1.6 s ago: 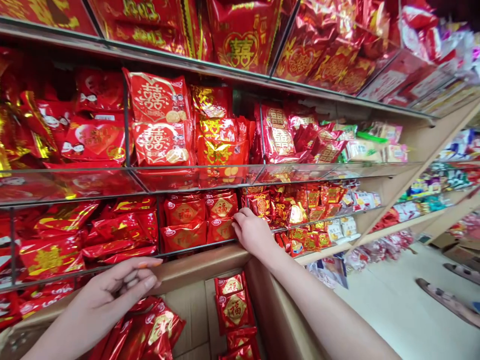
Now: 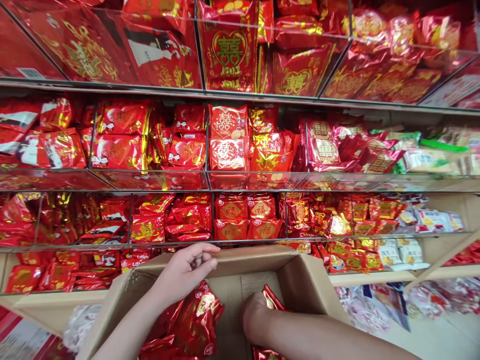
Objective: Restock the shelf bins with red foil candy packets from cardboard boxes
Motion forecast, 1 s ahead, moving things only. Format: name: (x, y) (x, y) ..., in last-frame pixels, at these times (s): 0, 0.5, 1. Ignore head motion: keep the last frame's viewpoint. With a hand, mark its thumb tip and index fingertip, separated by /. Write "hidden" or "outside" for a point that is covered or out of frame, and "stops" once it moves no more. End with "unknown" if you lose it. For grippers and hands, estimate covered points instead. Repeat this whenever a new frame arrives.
red foil candy packet with gold diamond: hidden (233, 262) (249, 236)
left hand: (217, 261)/(220, 255) (224, 260)/(228, 241) (240, 227)/(237, 215)
right hand: (249, 340)/(240, 337) (246, 250)/(249, 253) (247, 248)/(249, 237)

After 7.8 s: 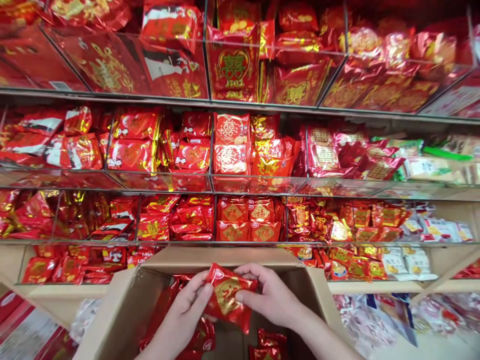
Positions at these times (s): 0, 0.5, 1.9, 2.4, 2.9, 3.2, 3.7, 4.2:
red foil candy packet with gold diamond: (229, 297) (238, 208) (235, 212) stops
red foil candy packet with gold diamond: (266, 353) (266, 353) (266, 353) outside (242, 354) (231, 309) (234, 332) (248, 336)
left hand: (211, 283)/(217, 272) (227, 221)/(234, 210) (236, 230)/(242, 215) (237, 254)/(254, 246) (228, 333)/(234, 296) (231, 311)/(230, 302) (243, 345)/(235, 345) (242, 310)/(246, 322)
right hand: (240, 291)/(237, 272) (246, 208)/(243, 201) (255, 324)/(250, 311) outside outside/(251, 356) (242, 314)/(241, 301) (239, 340)/(233, 330) (254, 328)/(252, 320)

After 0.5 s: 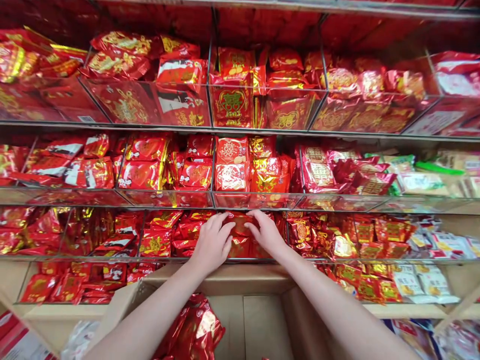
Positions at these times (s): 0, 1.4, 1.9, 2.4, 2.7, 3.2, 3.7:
red foil candy packet with gold diamond: outside outside outside outside (231, 332) (235, 358) outside
left hand: (228, 237)/(235, 225) (237, 246)/(244, 230) (238, 271)/(255, 262) outside/(236, 318) (232, 334)/(232, 324) outside (243, 333)/(247, 347)
right hand: (247, 223)/(244, 216) (258, 351)/(252, 336) outside outside (243, 338)/(243, 323) outside/(235, 357) (256, 354)/(254, 344)

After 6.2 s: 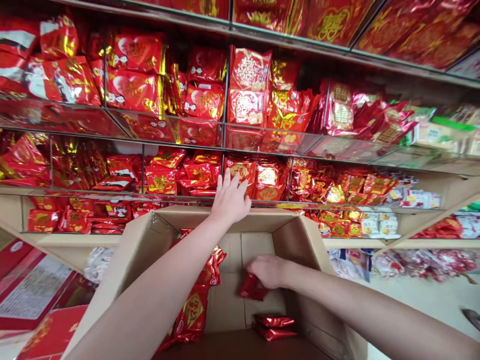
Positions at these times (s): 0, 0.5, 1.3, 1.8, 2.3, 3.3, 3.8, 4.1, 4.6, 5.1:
red foil candy packet with gold diamond: (254, 285) (267, 211) hidden hidden hidden hidden hidden hidden hidden hidden
red foil candy packet with gold diamond: (275, 321) (275, 321) (275, 321) (275, 321) (275, 321) (275, 321) (260, 299) (252, 287) (240, 270) (252, 252)
red foil candy packet with gold diamond: (277, 333) (277, 333) (277, 333) (277, 333) (277, 333) (277, 333) (263, 314) (255, 303) (244, 287) (210, 265)
left hand: (247, 196)/(247, 181) (240, 193)/(246, 179) (248, 196)/(248, 180) (248, 195)/(248, 180) (247, 195)/(247, 180) (246, 194)/(248, 180) (244, 193)/(247, 183) (244, 200)/(256, 191) (234, 274)/(235, 244) (209, 249)/(215, 237)
right hand: (262, 283)/(256, 278) (276, 199)/(278, 185) (257, 158)/(258, 158) (249, 153)/(259, 148) unknown

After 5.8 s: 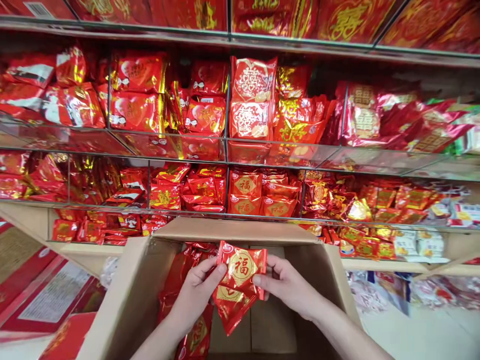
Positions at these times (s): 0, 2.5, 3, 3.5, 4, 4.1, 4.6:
red foil candy packet with gold diamond: (242, 267) (243, 185) (243, 187) (244, 188) stops
red foil candy packet with gold diamond: (233, 298) (244, 290) (241, 286) (237, 277) (239, 256) (236, 261) (237, 279)
left hand: (226, 266)/(232, 260) (235, 283)/(237, 276) (232, 277)/(233, 270) (226, 271)/(225, 260) (225, 259)/(218, 242) (223, 258)/(218, 243) (224, 267)/(223, 252)
right hand: (255, 279)/(248, 266) (240, 166)/(245, 160) unknown

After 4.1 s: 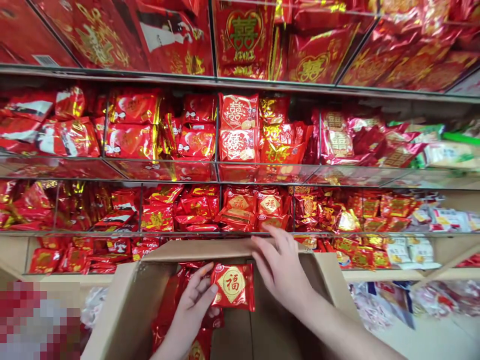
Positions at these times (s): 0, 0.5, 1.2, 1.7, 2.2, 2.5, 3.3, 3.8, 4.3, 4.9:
red foil candy packet with gold diamond: (237, 208) (240, 206) (247, 202) (271, 202) stops
red foil candy packet with gold diamond: (233, 285) (235, 305) (249, 271) (242, 237) (236, 249) (245, 240) (240, 204) (239, 201) (239, 198) (242, 202)
left hand: (219, 283)/(214, 265) (220, 292)/(219, 275) (243, 247)/(245, 232) (241, 223)/(240, 218) (236, 226)/(235, 223) (239, 226)/(237, 213) (235, 220)/(241, 210) (232, 210)/(232, 215) (248, 213)/(252, 212) (224, 269)/(239, 260)
right hand: (256, 255)/(249, 241) (250, 200)/(250, 191) (263, 199)/(261, 200) (287, 212)/(277, 213) (282, 217)/(279, 214) (253, 243)/(251, 222) (245, 214)/(241, 213) (244, 212)/(244, 210) (271, 214)/(269, 211) (262, 256)/(256, 252)

